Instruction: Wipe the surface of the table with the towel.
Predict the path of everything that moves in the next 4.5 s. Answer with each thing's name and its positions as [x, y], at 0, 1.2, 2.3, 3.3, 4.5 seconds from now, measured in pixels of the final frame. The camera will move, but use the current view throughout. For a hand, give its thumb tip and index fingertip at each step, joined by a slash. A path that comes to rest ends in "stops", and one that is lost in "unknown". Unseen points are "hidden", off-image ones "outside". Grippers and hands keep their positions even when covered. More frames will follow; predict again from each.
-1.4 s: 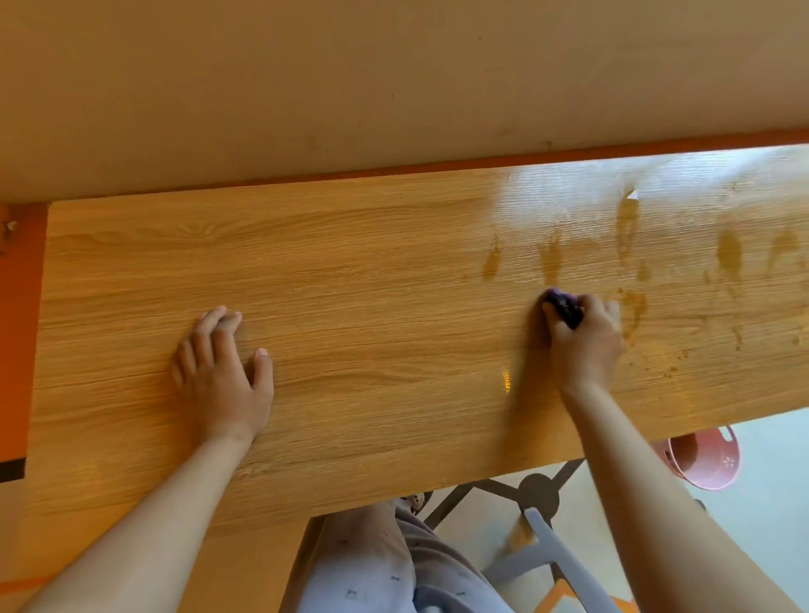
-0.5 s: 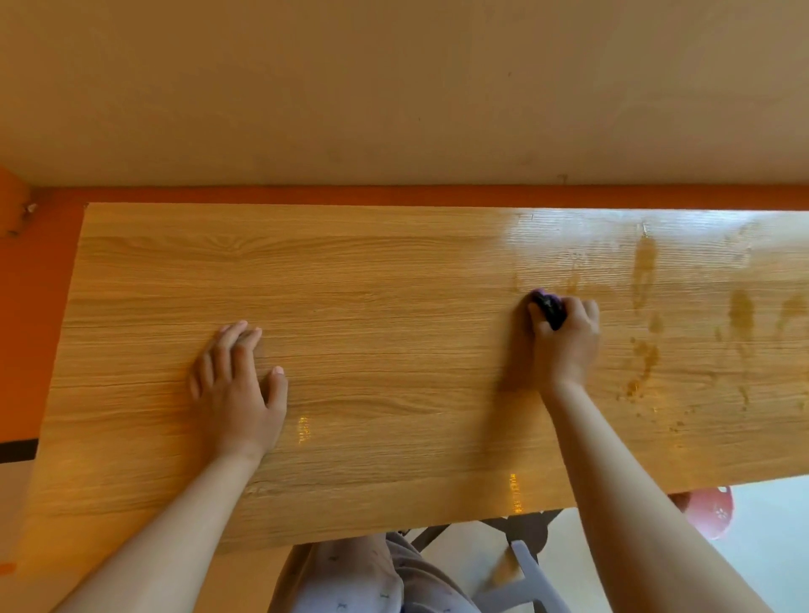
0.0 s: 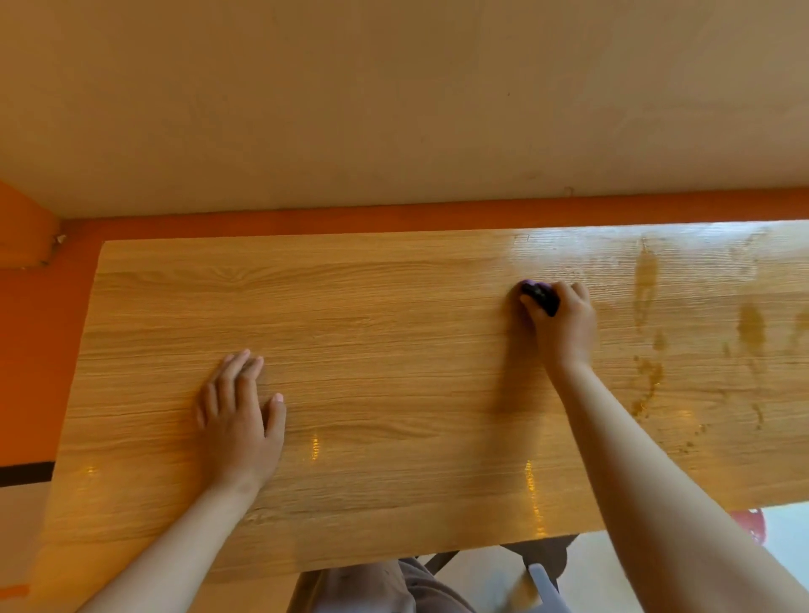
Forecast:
purple towel with black trim: [540, 296] [551, 258] [541, 253] [622, 269] [638, 491]
left hand: [275, 397]/[258, 369] [424, 329]/[412, 296] [424, 329]/[412, 297] [429, 331]/[412, 299] [463, 359]/[452, 324]
right hand: [527, 295]/[540, 294] [540, 262]/[556, 260] [530, 256]/[544, 255] [617, 277]/[618, 259] [637, 506]/[628, 480]

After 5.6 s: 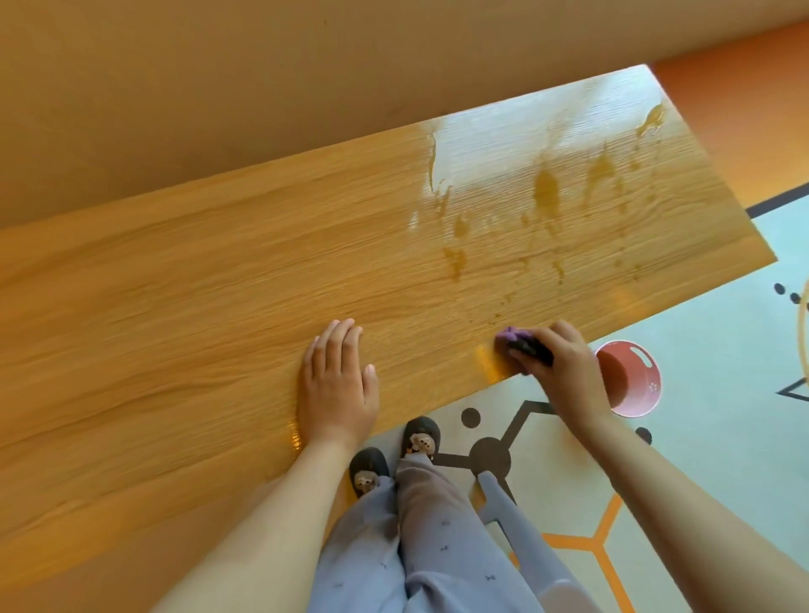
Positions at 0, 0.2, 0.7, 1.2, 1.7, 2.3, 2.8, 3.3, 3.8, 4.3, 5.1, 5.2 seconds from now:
purple towel with black trim: [523, 345] [589, 326] [475, 324] [483, 317] [566, 259] [438, 258] [521, 241] [482, 203] [506, 208] [505, 165] [414, 182] [416, 165]
left hand: [367, 366]/[354, 330] [368, 366]/[354, 332] [367, 368]/[354, 333] [368, 368]/[354, 334] [368, 367]/[354, 334] [369, 369]/[353, 336] [367, 369]/[352, 334] [368, 370]/[353, 335] [366, 370]/[353, 334] [367, 368]/[354, 334] [381, 240]/[364, 221] [382, 240]/[364, 222]
right hand: [516, 356]/[520, 337] [579, 326]/[586, 319] [466, 332]/[479, 326] [479, 330]/[483, 317] [554, 259]/[564, 256] [432, 264]/[442, 258] [513, 249]/[521, 244] [473, 210]/[482, 206] [496, 215]/[505, 211] [492, 166]/[508, 164] [410, 188]/[420, 179] [413, 168]/[425, 159]

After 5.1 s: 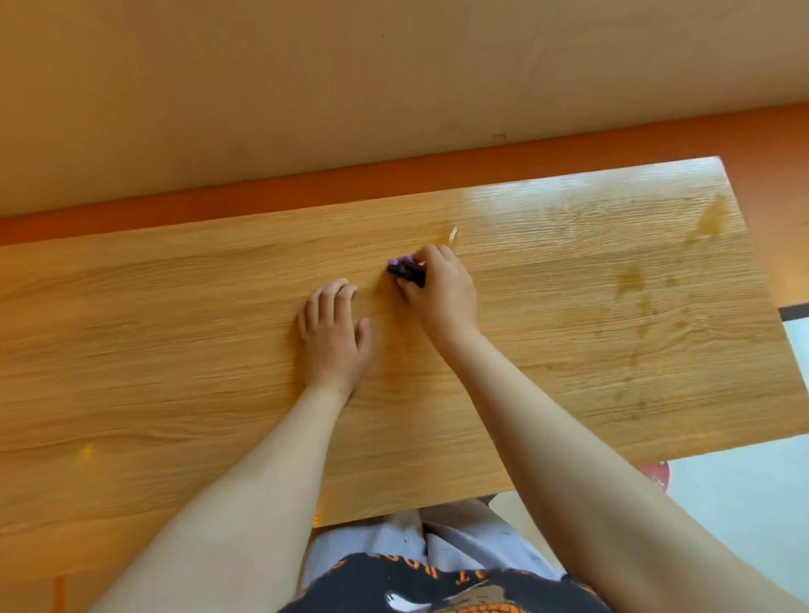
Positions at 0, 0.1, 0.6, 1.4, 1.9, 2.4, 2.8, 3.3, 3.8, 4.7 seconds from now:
purple towel with black trim: [407, 269] [414, 249] [578, 232] [586, 188] [474, 179] [610, 173] [575, 206] [582, 228] [599, 267] [621, 401]
right hand: [401, 275]/[415, 266] [410, 253]/[425, 245] [571, 234]/[587, 232] [582, 189]/[598, 187] [476, 183]/[483, 175] [606, 173]/[615, 163] [580, 216]/[575, 195] [589, 238]/[582, 218] [606, 280]/[599, 256] [627, 416]/[622, 391]

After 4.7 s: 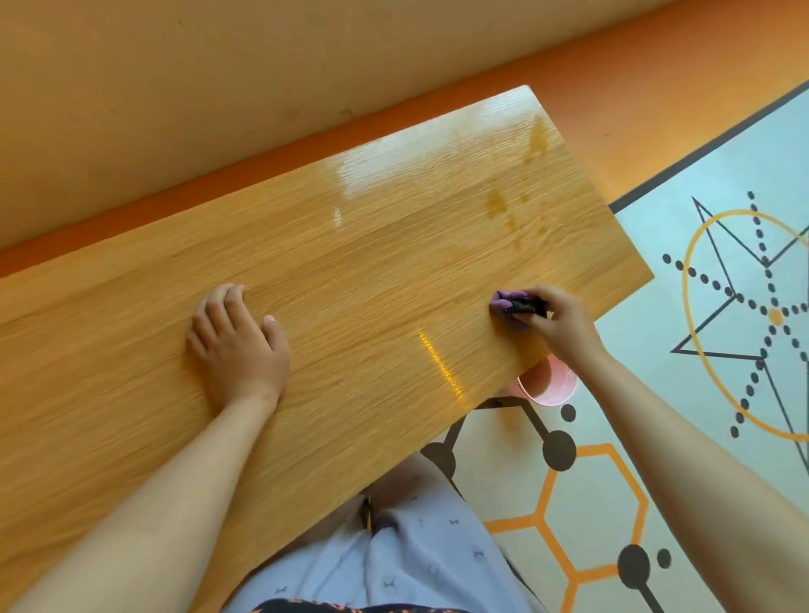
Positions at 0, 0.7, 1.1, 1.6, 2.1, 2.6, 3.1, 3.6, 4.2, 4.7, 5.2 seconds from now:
purple towel with black trim: [517, 306] [509, 356] [621, 289] [495, 309] [617, 236] [503, 235] [530, 217] [542, 176] [435, 190] [539, 147] [470, 133]
left hand: [265, 322]/[238, 294] [350, 314]/[315, 281] [436, 311]/[408, 279] stops
right hand: [526, 317]/[515, 298] [504, 359]/[512, 350] [616, 291]/[618, 281] [503, 316]/[499, 304] [612, 236]/[618, 238] [506, 243]/[507, 234] [529, 223]/[533, 216] [540, 177]/[545, 174] [436, 194]/[442, 189] [536, 148]/[542, 147] [471, 133]/[475, 130]

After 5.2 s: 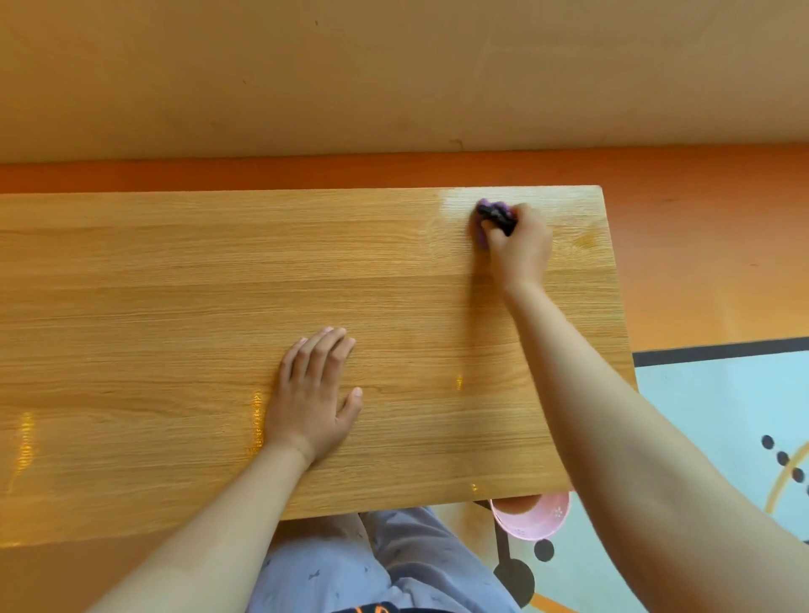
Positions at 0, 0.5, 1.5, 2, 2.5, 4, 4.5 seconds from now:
purple towel with black trim: [493, 219] [459, 211] [578, 222] [585, 238] [618, 207] [602, 232] [639, 486]
right hand: [492, 220]/[502, 218] [460, 216]/[465, 209] [587, 233]/[580, 211] [587, 247]/[586, 229] [614, 214]/[615, 199] [605, 241]/[603, 224] [641, 505]/[636, 477]

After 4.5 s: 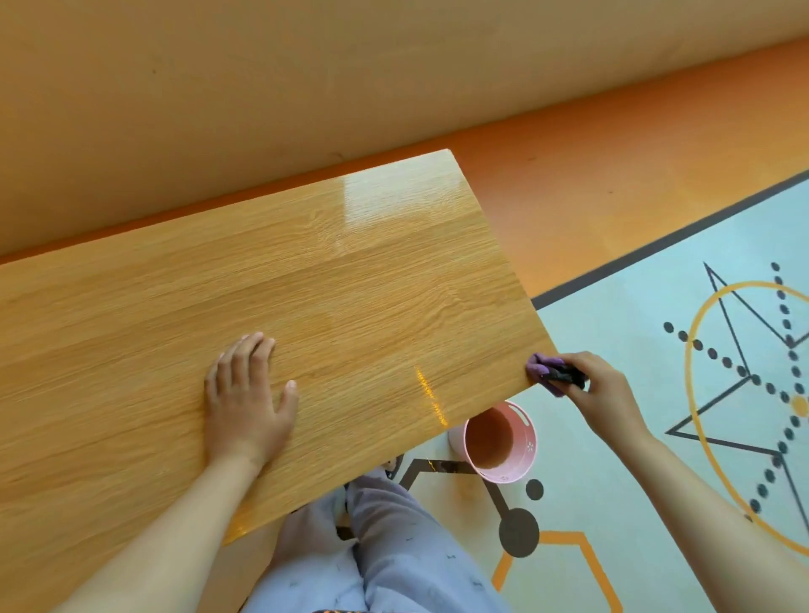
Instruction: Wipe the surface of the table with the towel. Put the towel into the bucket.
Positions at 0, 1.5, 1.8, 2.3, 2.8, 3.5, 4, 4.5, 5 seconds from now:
purple towel with black trim: [552, 373] [428, 387] [298, 380] [270, 489] [504, 518] [779, 539] [691, 496] [659, 460] [600, 411]
left hand: [290, 384]/[268, 347] [251, 421]/[256, 395] [180, 542]/[189, 515] [160, 522]/[175, 489] [439, 520]/[466, 465] [746, 533]/[748, 538] [687, 507]/[635, 482] [644, 422]/[608, 400] [573, 383]/[574, 377]
right hand: [559, 387]/[548, 367] [425, 387]/[430, 387] [295, 385]/[307, 380] [268, 491]/[273, 495] [523, 531]/[501, 471] outside/[779, 498] [730, 456]/[719, 461] outside/[659, 395] [642, 410]/[615, 358]

